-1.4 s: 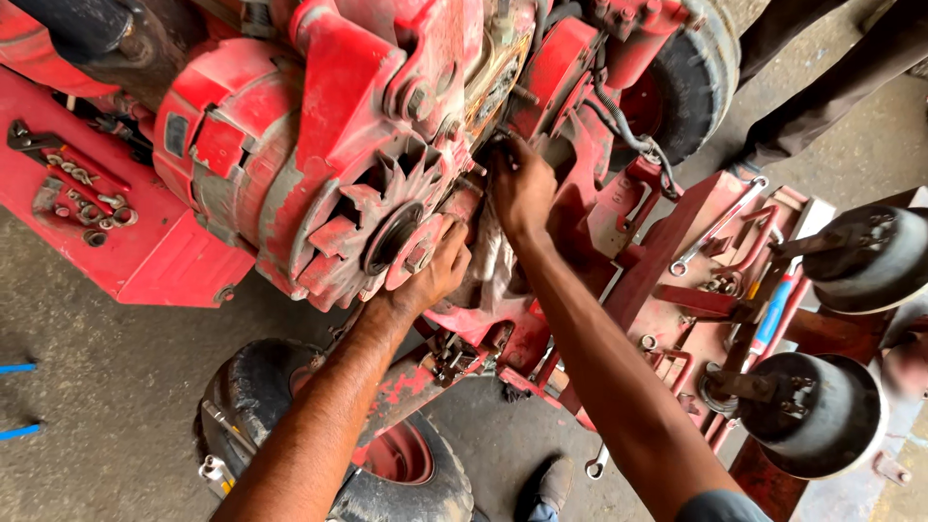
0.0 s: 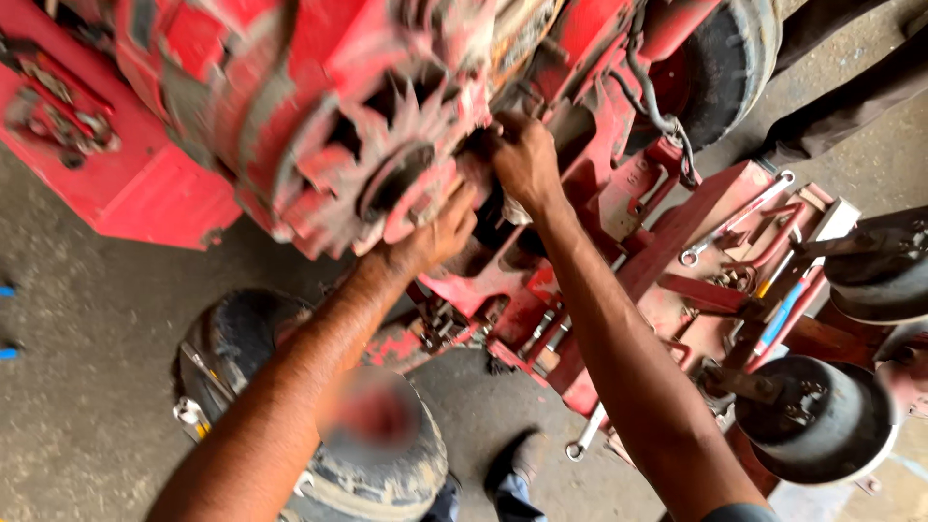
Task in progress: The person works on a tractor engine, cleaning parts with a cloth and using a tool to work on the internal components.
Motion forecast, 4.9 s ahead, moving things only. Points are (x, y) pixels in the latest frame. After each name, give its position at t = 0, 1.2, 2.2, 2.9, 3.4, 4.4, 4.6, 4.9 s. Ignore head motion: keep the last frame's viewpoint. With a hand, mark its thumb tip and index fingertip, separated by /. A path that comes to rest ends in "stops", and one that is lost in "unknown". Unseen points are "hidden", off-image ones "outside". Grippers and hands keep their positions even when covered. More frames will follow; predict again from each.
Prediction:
dirty white cloth: (515, 207) (509, 210) (468, 248) (486, 227) (491, 209) (526, 210) (532, 210) (518, 218)
left hand: (449, 218)/(451, 202) (470, 209)/(467, 186) (461, 213)/(467, 186) (449, 199)/(457, 155) (450, 197)/(456, 145) (452, 199)/(460, 153) (453, 201)/(461, 158) (450, 194)/(461, 160)
right hand: (494, 129)/(497, 115) (489, 121)/(500, 108) (487, 166)/(466, 155) (479, 167)/(468, 160) (496, 158)/(494, 155) (469, 156)/(473, 148) (472, 145)/(483, 143) (495, 130)/(504, 124)

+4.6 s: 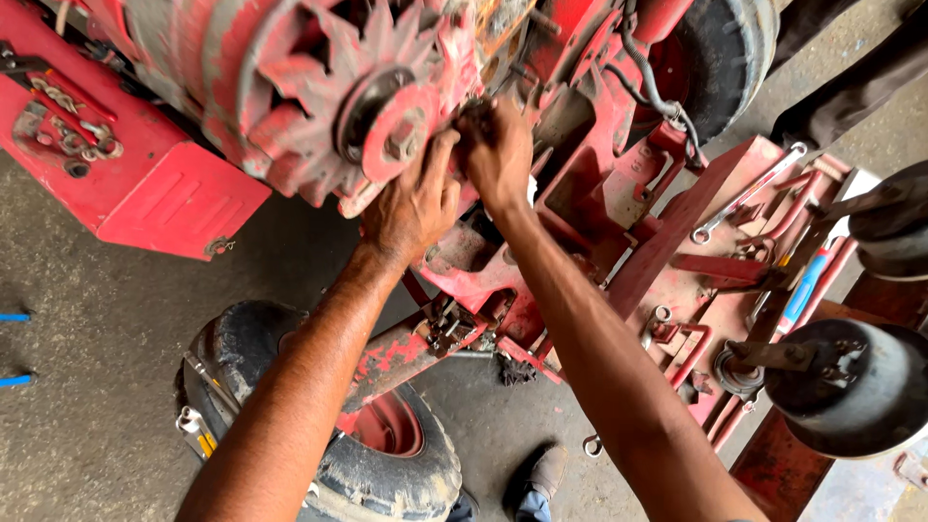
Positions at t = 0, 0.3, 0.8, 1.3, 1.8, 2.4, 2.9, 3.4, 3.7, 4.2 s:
dirty white cloth: (529, 188) (515, 197) (491, 212) (527, 185) (534, 187) (552, 109) (520, 150) (492, 187) (516, 250) (587, 468)
left hand: (446, 179)/(451, 131) (442, 172)/(451, 134) (443, 175)/(452, 146) (445, 175)/(451, 144) (445, 175)/(450, 151) (451, 172)/(456, 153) (447, 178)/(452, 156) (449, 159)/(447, 140) (454, 167)/(449, 151) (535, 404)/(554, 387)
right hand: (463, 125)/(475, 122) (486, 109)/(495, 103) (482, 109)/(489, 110) (468, 112)/(480, 114) (466, 109)/(475, 110) (511, 60)/(511, 74) unknown

